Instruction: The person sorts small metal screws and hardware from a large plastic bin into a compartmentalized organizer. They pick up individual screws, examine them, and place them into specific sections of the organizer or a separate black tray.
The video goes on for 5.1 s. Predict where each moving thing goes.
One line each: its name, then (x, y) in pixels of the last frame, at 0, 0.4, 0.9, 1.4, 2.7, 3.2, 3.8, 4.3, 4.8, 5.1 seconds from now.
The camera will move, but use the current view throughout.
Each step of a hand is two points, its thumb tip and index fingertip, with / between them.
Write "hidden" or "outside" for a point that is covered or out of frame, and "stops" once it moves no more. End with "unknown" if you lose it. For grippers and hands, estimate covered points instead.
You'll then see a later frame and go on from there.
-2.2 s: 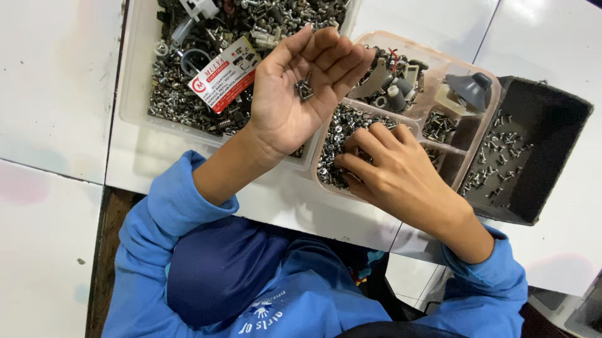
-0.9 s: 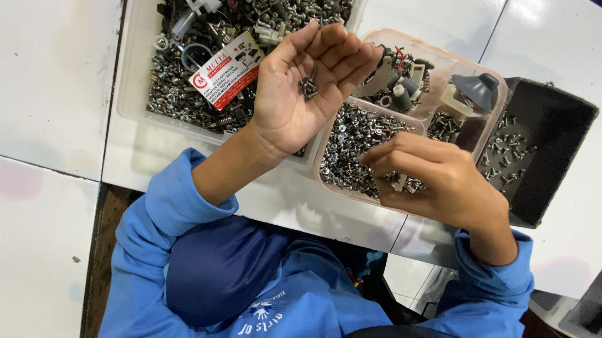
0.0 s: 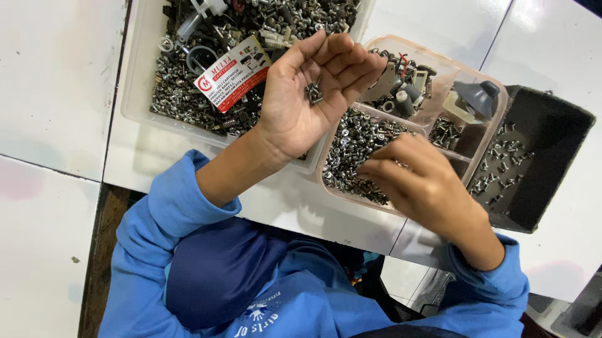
bunch of small metal screws: (313, 93) (313, 92) (346, 131) (357, 142) hidden hidden hidden hidden hidden hidden
left hand: (320, 39)/(348, 45) (319, 38)/(348, 45) (367, 78)/(402, 100) (380, 91)/(404, 118) (551, 154)/(584, 139) (516, 186)/(512, 190) (440, 235)/(466, 211) (250, 123)/(219, 126) (183, 38)/(191, 23) outside

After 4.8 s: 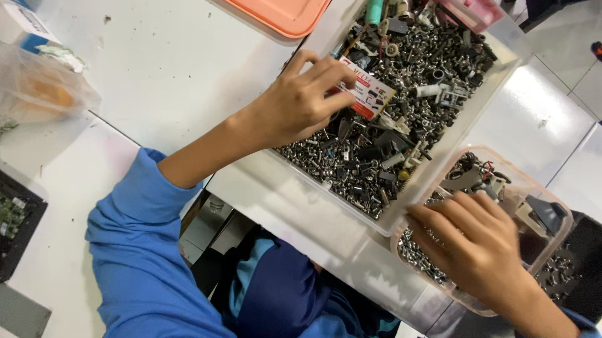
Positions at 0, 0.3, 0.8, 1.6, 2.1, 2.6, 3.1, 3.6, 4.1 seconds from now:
left hand: (327, 102)/(346, 98) (322, 73)/(329, 74) (340, 119)/(345, 113) (346, 156)/(361, 140) (343, 162)/(357, 146) (338, 122)/(344, 118) (333, 105)/(334, 108) stops
right hand: (404, 220)/(411, 211) (320, 155)/(316, 142) (343, 150)/(341, 150) (347, 165)/(358, 154) (346, 170)/(355, 160) (382, 125)/(387, 123) (368, 171)/(356, 154) (359, 165)/(362, 159) (377, 145)/(381, 144)

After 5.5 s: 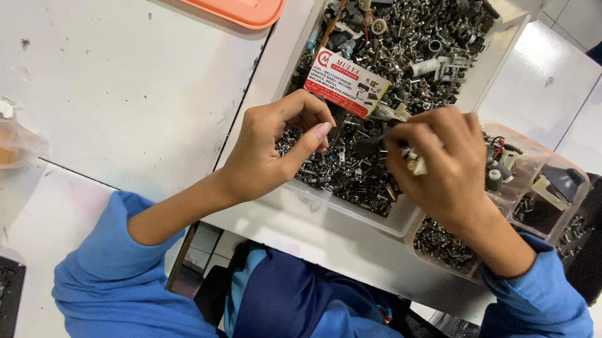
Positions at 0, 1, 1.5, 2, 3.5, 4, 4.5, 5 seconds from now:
left hand: (325, 126)/(330, 131) (329, 129)/(334, 131) (332, 131)/(333, 134) (331, 130)/(332, 135) (315, 121)/(321, 123) (321, 137)/(333, 137) (310, 108)/(305, 62) (278, 114)/(292, 35)
right hand: (389, 133)/(395, 134) (385, 219)/(385, 193) (385, 189)/(389, 178) (372, 182)/(370, 170) (352, 160)/(348, 154) (370, 153)/(360, 151) (335, 141)/(340, 152) (319, 175)/(286, 156)

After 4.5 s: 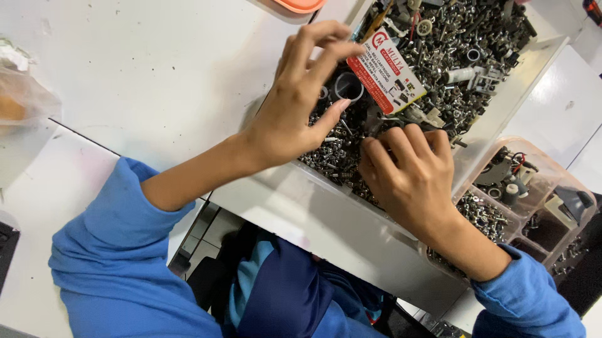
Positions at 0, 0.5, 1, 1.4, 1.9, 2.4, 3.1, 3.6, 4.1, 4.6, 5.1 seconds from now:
left hand: (348, 101)/(357, 52) (316, 103)/(349, 23) (314, 99)/(349, 19) (313, 101)/(349, 19) (316, 100)/(348, 22) (309, 100)/(347, 23) (311, 99)/(346, 25) (311, 97)/(345, 23) (311, 99)/(343, 26) (310, 103)/(342, 27) (313, 97)/(340, 27)
right hand: (367, 137)/(372, 148) (345, 170)/(316, 147) (352, 160)/(338, 145) (354, 154)/(341, 143) (350, 155)/(312, 140) (323, 140)/(307, 137) (317, 142)/(323, 137) (324, 127)/(324, 127) (320, 145)/(310, 143) (319, 138)/(318, 140) (343, 132)/(332, 137)

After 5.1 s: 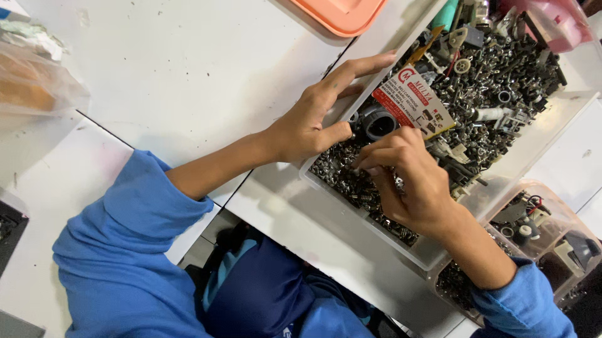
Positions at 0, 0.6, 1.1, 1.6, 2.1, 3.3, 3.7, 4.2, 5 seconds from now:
red and white business card: (414, 101) (414, 101) (444, 88) (423, 98) stops
dark gray plastic ring: (379, 124) (376, 122) (417, 117) (410, 115) stops
left hand: (349, 124)/(389, 63) (350, 126)/(392, 61) (362, 114)/(388, 62) (360, 111)/(383, 62) (358, 112)/(382, 65) (360, 107)/(385, 64) (364, 100)/(386, 62) stops
right hand: (376, 163)/(365, 167) (353, 157)/(354, 144) (423, 127)/(431, 119) (346, 145)/(342, 138) (334, 137)/(341, 143) (365, 143)/(349, 140) (356, 152)/(341, 149) (352, 169)/(323, 158) (357, 164)/(341, 158)

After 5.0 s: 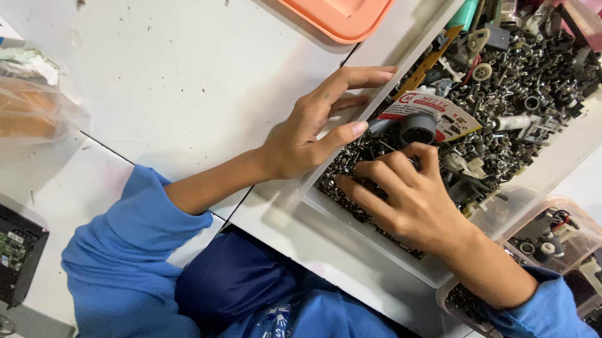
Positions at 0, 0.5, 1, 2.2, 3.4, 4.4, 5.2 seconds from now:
large clear plastic bin of hardware: (468, 122) (468, 122) (468, 122) (468, 122) (453, 183) (474, 215) (474, 215)
small silver screw: hidden hidden (379, 196) (422, 185) hidden hidden hidden
left hand: (362, 123)/(387, 80) (360, 125)/(385, 83) (373, 133)/(395, 91) (455, 130)/(498, 151) (500, 177)/(487, 219) (460, 152)/(460, 189) (457, 156)/(456, 189)
right hand: (359, 185)/(342, 177) (337, 174)/(337, 176) (385, 189)/(383, 192) (477, 257)/(482, 259) (392, 327)/(407, 322) (560, 139)/(567, 130) (546, 106)/(558, 104)

